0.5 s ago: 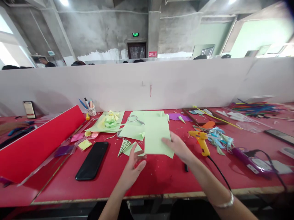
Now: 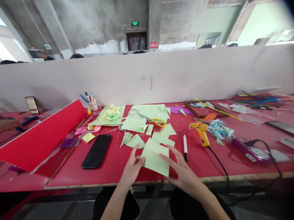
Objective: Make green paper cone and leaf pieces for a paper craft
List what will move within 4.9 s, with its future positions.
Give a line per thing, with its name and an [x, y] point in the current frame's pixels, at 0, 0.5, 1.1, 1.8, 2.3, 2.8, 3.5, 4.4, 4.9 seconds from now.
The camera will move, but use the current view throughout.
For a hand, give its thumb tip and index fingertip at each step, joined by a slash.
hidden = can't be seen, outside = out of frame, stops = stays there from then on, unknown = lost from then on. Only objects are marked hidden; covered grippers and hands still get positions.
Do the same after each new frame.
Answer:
light green paper sheet for folding: [156, 157] [157, 160] [153, 163] [152, 162] [152, 162] [153, 161] [152, 159] [154, 156] [155, 157]
left hand: [144, 155]/[138, 145] [147, 166]/[150, 154] [150, 165]/[150, 153] [152, 172]/[149, 151] [152, 175]/[149, 152] [149, 178]/[149, 156] [148, 178]/[150, 158] [146, 182]/[150, 157] [147, 182]/[151, 158]
right hand: [168, 171]/[160, 156] [170, 168]/[163, 169] [154, 159]/[157, 160] [152, 153]/[156, 155] [152, 152]/[155, 154] [152, 153]/[155, 155] [152, 151]/[155, 152] [162, 179]/[154, 171] [173, 157]/[169, 153]

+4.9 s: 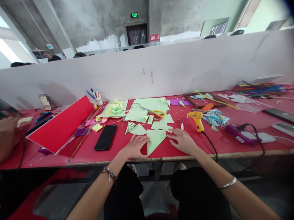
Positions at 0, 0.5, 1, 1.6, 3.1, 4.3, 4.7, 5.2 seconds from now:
light green paper sheet for folding: [155, 139] [156, 145] [153, 141] [155, 138] [155, 144] [153, 146] [152, 146] [155, 146]
left hand: [148, 159]/[151, 141] [151, 160]/[155, 152] [148, 143]/[150, 142] [139, 136]/[139, 132] [152, 152]/[150, 152] [141, 162]/[146, 154] [140, 165]/[146, 154] [148, 157]/[148, 149]
right hand: [170, 140]/[167, 137] [160, 165]/[156, 150] [157, 142]/[156, 144] [165, 139]/[166, 143] [158, 148]/[160, 150] [155, 148]/[155, 142] [154, 151]/[153, 143] [164, 148]/[160, 139]

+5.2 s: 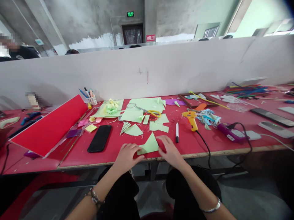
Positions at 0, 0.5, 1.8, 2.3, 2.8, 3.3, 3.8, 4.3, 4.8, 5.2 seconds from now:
light green paper sheet for folding: [150, 145] [151, 138] [155, 151] [156, 148] [164, 141] [155, 131] [149, 126] [151, 127] [154, 126] [151, 131]
left hand: [143, 157]/[143, 150] [148, 144]/[148, 143] [144, 141]/[139, 151] [147, 140]/[147, 144] [133, 138]/[134, 142] [157, 140]/[157, 124] [154, 134]/[154, 123] [149, 132]/[153, 127] [146, 122]/[149, 120] [147, 119]/[146, 126]
right hand: [159, 148]/[155, 139] [152, 142]/[150, 143] [162, 141]/[161, 144] [154, 140]/[154, 143] [164, 133]/[165, 139] [155, 132]/[154, 120] [150, 128]/[148, 116] [150, 127]/[152, 124] [156, 119]/[159, 125] [154, 121]/[158, 127]

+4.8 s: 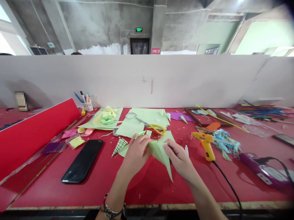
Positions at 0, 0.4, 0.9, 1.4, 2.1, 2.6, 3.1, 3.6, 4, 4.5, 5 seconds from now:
light green paper sheet for folding: [160, 154] [156, 164] [156, 166] [157, 157] [160, 155] [160, 156] [140, 147] [151, 141] [151, 140] [156, 147] [148, 147]
light green paper offcut strip: hidden hidden hidden hidden hidden hidden [177, 147] [173, 179] stops
left hand: [148, 146]/[154, 144] [152, 143]/[149, 153] [151, 143]/[149, 153] [149, 142]/[145, 152] [149, 148]/[142, 159] [149, 149]/[141, 160] [131, 141]/[126, 150] [145, 145]/[148, 137] [145, 144]/[148, 138] [152, 150]/[153, 140] [139, 140]/[140, 137]
right hand: [165, 145]/[168, 154] [162, 148]/[165, 157] [159, 149]/[166, 159] [162, 150]/[165, 157] [168, 144]/[173, 155] [167, 144]/[171, 154] [179, 139]/[181, 145] [160, 151]/[158, 135] [160, 150]/[157, 134] [160, 155]/[155, 154] [163, 156]/[157, 155]

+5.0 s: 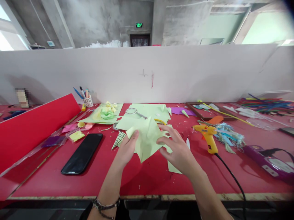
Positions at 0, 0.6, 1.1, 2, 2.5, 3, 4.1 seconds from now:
light green paper sheet for folding: [147, 138] [152, 133] [152, 154] [151, 163] [150, 167] [150, 167] [144, 167]
left hand: [138, 131]/[139, 129] [139, 132]/[139, 122] [151, 162]/[150, 157] [145, 168]/[139, 178] [140, 169]/[135, 179] [137, 170]/[135, 178] [135, 183]/[145, 165]
right hand: [163, 146]/[156, 146] [166, 136]/[166, 142] [161, 154]/[161, 160] [156, 162]/[162, 167] [159, 161]/[162, 167] [158, 160]/[163, 167] [149, 177]/[142, 174]

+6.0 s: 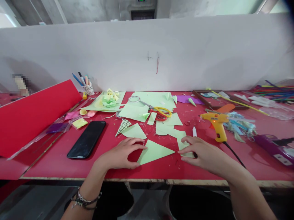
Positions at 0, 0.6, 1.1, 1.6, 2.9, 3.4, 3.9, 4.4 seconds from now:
light green paper sheet for folding: [154, 152] [158, 145] [166, 127] [163, 154] [169, 129] [156, 126] [157, 131] [161, 125]
left hand: [139, 165]/[148, 150] [156, 153]/[151, 142] [156, 135]/[159, 132] [162, 141]/[156, 149] [135, 124]/[137, 128] [158, 133]/[157, 111] [153, 135]/[155, 117] [145, 128]/[149, 122]
right hand: [182, 156]/[179, 155] [170, 148]/[159, 142] [180, 127]/[177, 127] [172, 136]/[172, 141] [188, 119]/[188, 127] [169, 126]/[163, 125] [174, 130]/[169, 126] [188, 133]/[171, 126]

